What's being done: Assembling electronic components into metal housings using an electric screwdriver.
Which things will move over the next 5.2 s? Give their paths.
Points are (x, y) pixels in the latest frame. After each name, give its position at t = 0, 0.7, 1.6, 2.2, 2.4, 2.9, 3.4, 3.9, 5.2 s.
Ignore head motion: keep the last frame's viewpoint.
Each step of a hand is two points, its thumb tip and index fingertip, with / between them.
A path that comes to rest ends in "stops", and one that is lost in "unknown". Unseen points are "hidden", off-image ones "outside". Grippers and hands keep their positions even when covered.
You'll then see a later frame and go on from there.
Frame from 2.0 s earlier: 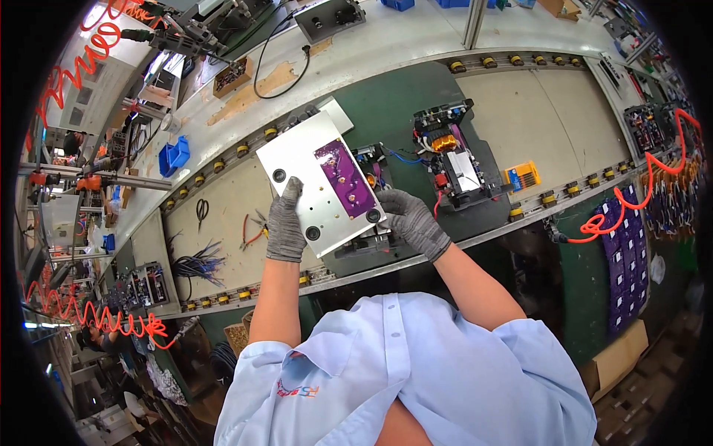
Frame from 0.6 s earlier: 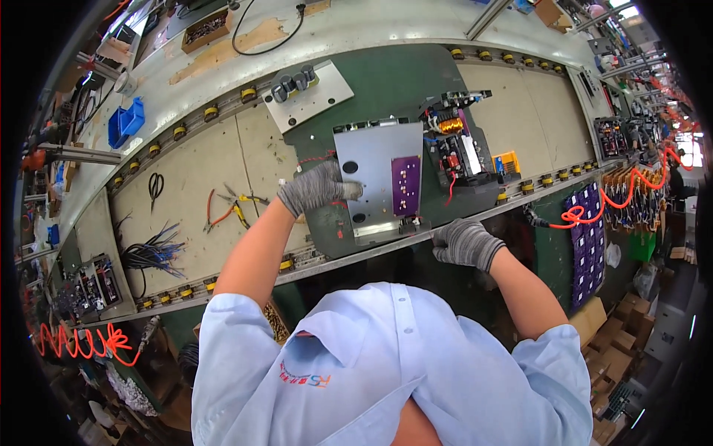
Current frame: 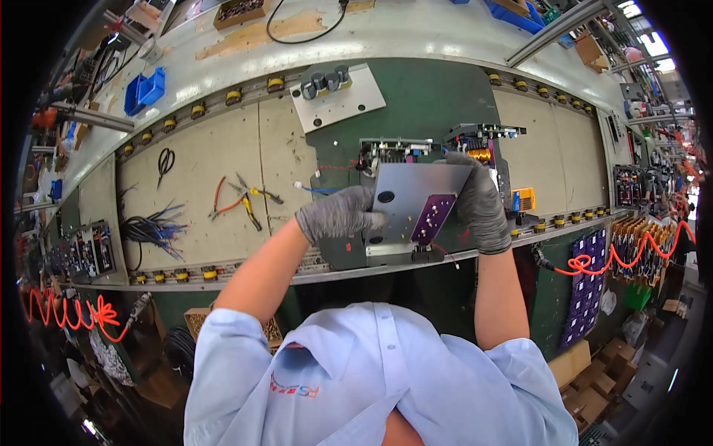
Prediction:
metal cover plate with purple circuit board: (412, 206) (397, 206) (389, 208) stops
electronic chassis with circuit boards and wires: (398, 184) (397, 201) (390, 205) stops
left hand: (383, 226)/(389, 216) (418, 136)/(401, 134) (348, 225)/(348, 231) (348, 217)/(352, 206) (357, 220)/(360, 205) (351, 243)/(359, 237) (361, 235)/(363, 227) (359, 245)/(359, 234) (378, 226)/(379, 232)
right hand: (467, 161)/(450, 155) (407, 164)/(415, 158) (406, 200)/(407, 189) (365, 221)/(363, 212) (362, 230)/(361, 221) (317, 215)/(325, 201) (368, 221)/(371, 215) (374, 237)/(375, 225) (382, 248)/(387, 225)

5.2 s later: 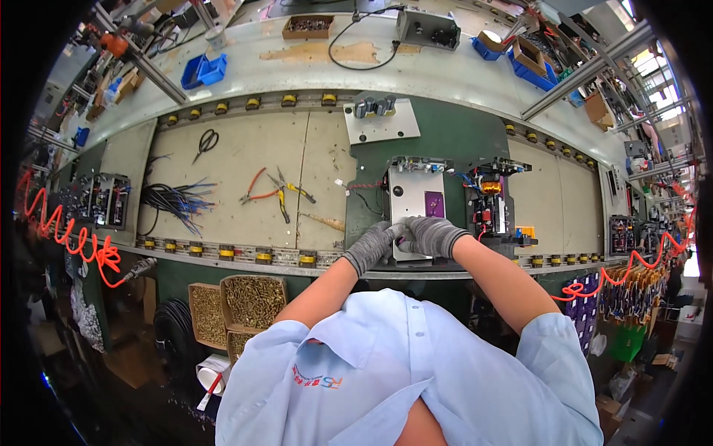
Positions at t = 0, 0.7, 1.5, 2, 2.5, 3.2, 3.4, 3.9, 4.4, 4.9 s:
left hand: (402, 228)/(399, 236) (384, 195)/(386, 202) (383, 197)/(386, 196) (388, 192)/(391, 194) (395, 191)/(399, 196) (367, 182)/(373, 189) (341, 171)/(346, 172) (386, 195)/(386, 195) (406, 190)/(394, 194) (388, 167)/(384, 180)
right hand: (402, 248)/(408, 231) (436, 219)/(440, 226) (391, 191)/(395, 188) (398, 223)/(412, 207) (398, 223)/(413, 203) (390, 190)/(403, 193) (410, 182)/(410, 194) (394, 230)/(400, 228) (389, 236)/(398, 230) (403, 191)/(403, 186)

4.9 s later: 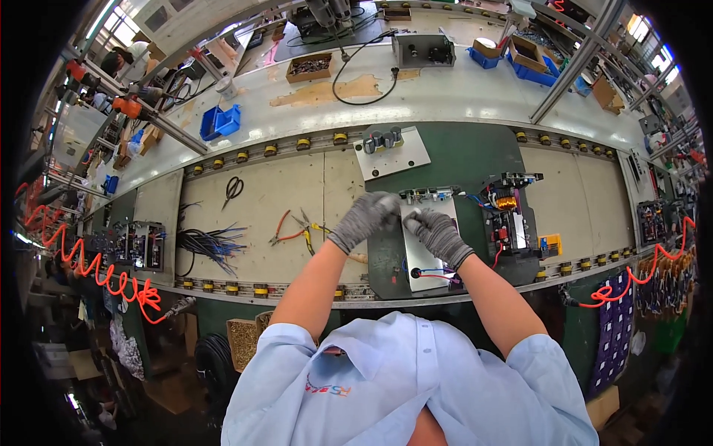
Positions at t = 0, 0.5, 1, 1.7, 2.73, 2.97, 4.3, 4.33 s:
left hand: (394, 203)/(393, 215) (363, 202)/(370, 207) (389, 216)/(393, 225) (398, 227)/(401, 225) (416, 215)/(412, 223) (405, 225)/(390, 225) (418, 246)/(416, 230) (418, 246)/(417, 231)
right hand: (412, 223)/(412, 218) (443, 248)/(444, 237) (415, 230)/(411, 226) (421, 244)/(425, 240) (412, 255)/(415, 248) (410, 254)/(413, 245) (429, 253)/(428, 239) (431, 254)/(431, 237)

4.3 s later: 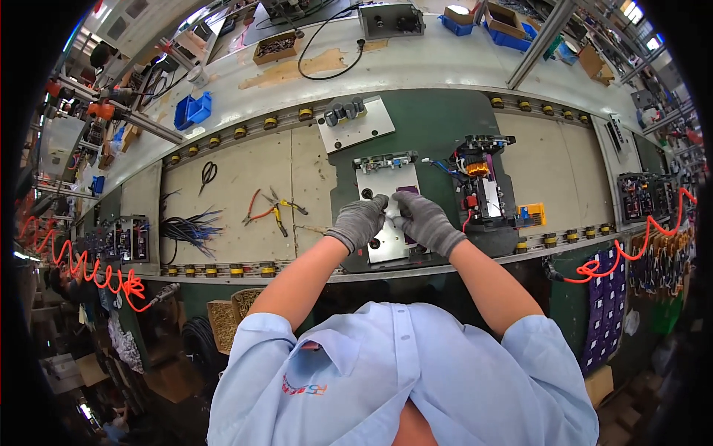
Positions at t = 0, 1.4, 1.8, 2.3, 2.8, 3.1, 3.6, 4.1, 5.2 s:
metal cover plate with purple circuit board: (390, 214) (381, 194) stops
electronic chassis with circuit boards and wires: (390, 211) (379, 193) stops
left hand: (383, 217)/(382, 201) (285, 187)/(279, 192) (455, 213)/(463, 170) (456, 186)/(456, 177) (426, 208)/(422, 207) (443, 174)/(436, 171) (444, 162)/(431, 152) (449, 193)/(442, 190) (345, 148)/(352, 142)
right hand: (395, 224)/(396, 207) (490, 207)/(492, 196) (494, 201)/(489, 195) (499, 203)/(497, 197) (499, 202)/(496, 197) (501, 204)/(499, 199) (504, 205)/(502, 200) (501, 203)/(498, 196) (506, 206)/(506, 200)

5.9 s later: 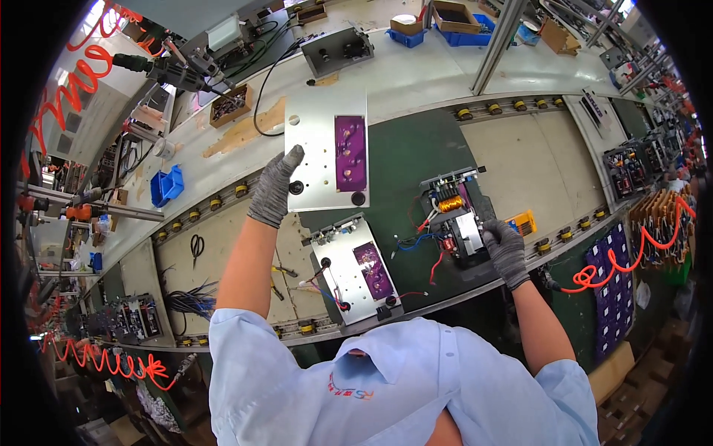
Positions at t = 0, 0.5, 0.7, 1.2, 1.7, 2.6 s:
electronic chassis with copper coil and wires: (457, 219) (458, 220) (468, 219) (474, 219) stops
metal cover plate with purple circuit board: (328, 151) (385, 206) (402, 213) (447, 204) (432, 209) (428, 211)
left hand: (300, 148)/(302, 151) (371, 219)/(367, 215) (391, 233)/(389, 227) (437, 217)/(430, 209) (418, 218)/(411, 212) (413, 235)/(411, 228)
right hand: (487, 233)/(486, 226) (470, 241)/(469, 236) (474, 241)/(471, 233) (495, 242)/(485, 233) (482, 243)/(477, 233) (503, 348)/(503, 346)

